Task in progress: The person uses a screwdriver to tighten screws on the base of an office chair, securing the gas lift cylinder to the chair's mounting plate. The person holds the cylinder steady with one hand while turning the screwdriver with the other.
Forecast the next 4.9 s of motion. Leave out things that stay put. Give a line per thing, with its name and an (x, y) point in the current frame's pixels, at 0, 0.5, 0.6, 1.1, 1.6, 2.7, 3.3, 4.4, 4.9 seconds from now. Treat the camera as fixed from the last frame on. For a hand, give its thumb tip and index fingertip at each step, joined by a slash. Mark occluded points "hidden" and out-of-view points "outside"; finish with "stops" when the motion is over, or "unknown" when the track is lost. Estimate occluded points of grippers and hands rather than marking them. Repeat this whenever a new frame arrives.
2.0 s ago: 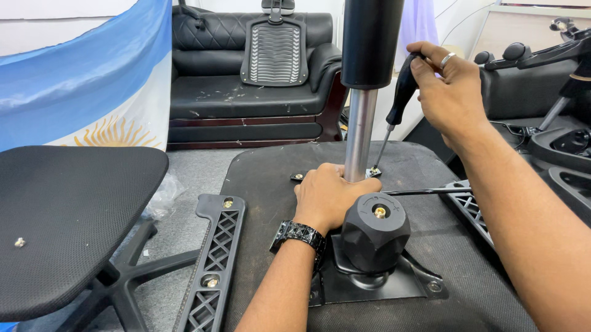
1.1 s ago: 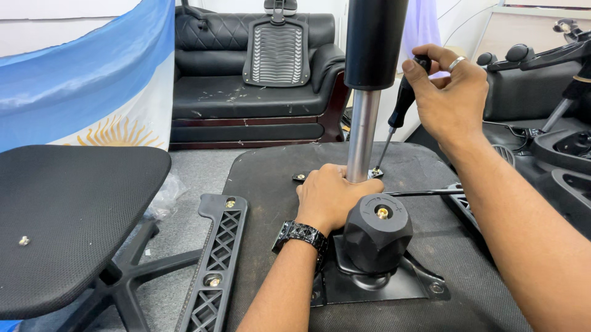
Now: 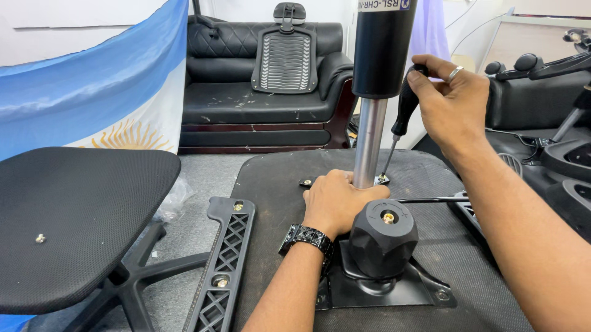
left hand: (382, 193)/(368, 196) (383, 194)/(368, 196) (383, 193)/(369, 194) (385, 192)/(369, 193) (384, 193)/(370, 197) (382, 193)/(363, 196) (382, 192)/(368, 196) (382, 190)/(368, 194) (421, 78)/(380, 80)
right hand: (411, 75)/(414, 58) (418, 68)/(418, 57) (414, 72)/(419, 60) (409, 83)/(421, 65) (415, 94)/(434, 65) (408, 76)/(404, 56) (401, 77)/(409, 62) (397, 84)/(399, 63) (405, 81)/(405, 60)

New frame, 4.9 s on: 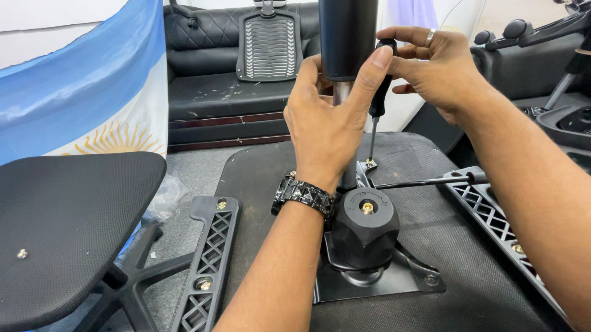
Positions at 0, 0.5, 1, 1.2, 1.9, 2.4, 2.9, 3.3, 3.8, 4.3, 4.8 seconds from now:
black-handled screwdriver: (377, 103) (377, 102) (376, 103) (377, 101) (379, 100) (390, 99) (392, 99) (388, 100) (392, 99) (395, 100) (397, 100)
left hand: (388, 58)/(350, 63) (379, 57)/(361, 65) (362, 65)/(358, 82) (302, 95)/(343, 110) (337, 148)/(337, 171) (335, 151)/(333, 175) (336, 151)/(334, 174) (335, 151)/(335, 173) (336, 150)/(336, 173) (334, 150)/(337, 171) (335, 146)/(337, 170)
right hand: (380, 61)/(380, 38) (380, 62)/(379, 40) (378, 64)/(378, 41) (379, 58)/(382, 31) (377, 55)/(385, 35) (393, 47)/(404, 32) (404, 44)/(402, 32) (393, 55)/(398, 39) (403, 52)/(406, 34) (409, 53)/(410, 37) (416, 54)/(418, 36)

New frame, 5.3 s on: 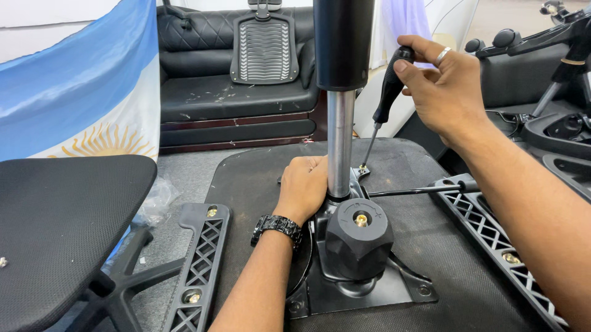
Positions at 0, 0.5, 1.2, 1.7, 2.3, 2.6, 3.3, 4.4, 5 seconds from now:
right hand: (395, 65)/(398, 40) (394, 55)/(387, 42) (387, 59)/(390, 39) (387, 60)/(390, 39) (378, 58)/(381, 45) (376, 56)/(380, 45) (374, 55)/(376, 46) (399, 66)/(403, 41) (376, 64)/(374, 40)

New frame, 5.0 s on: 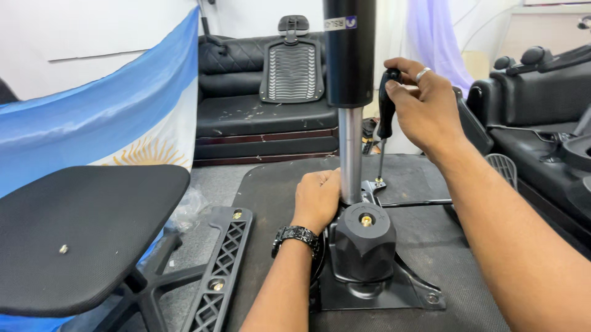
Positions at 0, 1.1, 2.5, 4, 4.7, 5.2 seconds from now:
black-handled screwdriver: (385, 125) (389, 126) (390, 127) (396, 121) stops
left hand: (339, 168)/(341, 190) (363, 174)/(344, 183) (349, 168)/(347, 182) (346, 167)/(351, 186) stops
right hand: (388, 84)/(386, 63) (394, 88)/(396, 70) (395, 79)/(388, 66) (391, 80)/(401, 62) (402, 77)/(403, 63) (394, 79)/(400, 62)

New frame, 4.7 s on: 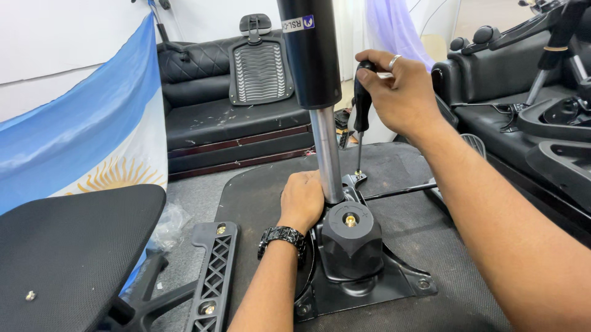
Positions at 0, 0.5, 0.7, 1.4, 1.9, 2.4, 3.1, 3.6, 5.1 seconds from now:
right hand: (361, 75)/(361, 60) (353, 78)/(357, 59) (352, 74)/(343, 60) (341, 80)/(343, 62) (343, 73)/(348, 55) (349, 67)/(356, 53) (359, 67)/(354, 53) (364, 69)/(359, 51) (345, 76)/(343, 58)

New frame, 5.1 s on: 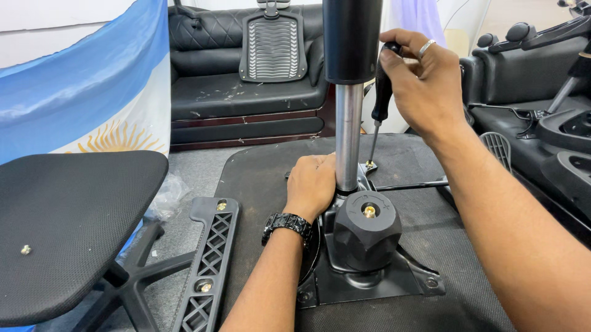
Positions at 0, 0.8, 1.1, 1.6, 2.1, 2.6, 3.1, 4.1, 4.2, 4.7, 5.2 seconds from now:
black-handled screwdriver: (380, 107) (387, 105) (388, 104) (390, 106) (389, 106) (387, 104) (385, 106) (393, 104) (399, 98) (402, 95) (392, 98)
small brass screw: (370, 164) (372, 164) (369, 162) (369, 163) (372, 164) (370, 162) (368, 162) (373, 163) (372, 159) (352, 156) (334, 154)
left hand: (334, 152)/(339, 174) (336, 151)/(339, 178) (337, 150)/(340, 177) (337, 151)/(340, 179) (336, 151)/(340, 175) (335, 151)/(338, 178) (336, 151)/(338, 178) (336, 152)/(341, 176) (336, 151)/(341, 176) (338, 154)/(318, 145) (339, 157)/(336, 166)
right hand: (382, 56)/(382, 36) (400, 51)/(397, 37) (401, 46)/(405, 30) (406, 48)/(400, 36) (389, 49)/(395, 37) (401, 47)/(398, 31) (402, 47)/(399, 32) (397, 58)/(409, 28) (408, 53)/(423, 24) (430, 43)/(446, 25) (426, 47)/(437, 37)

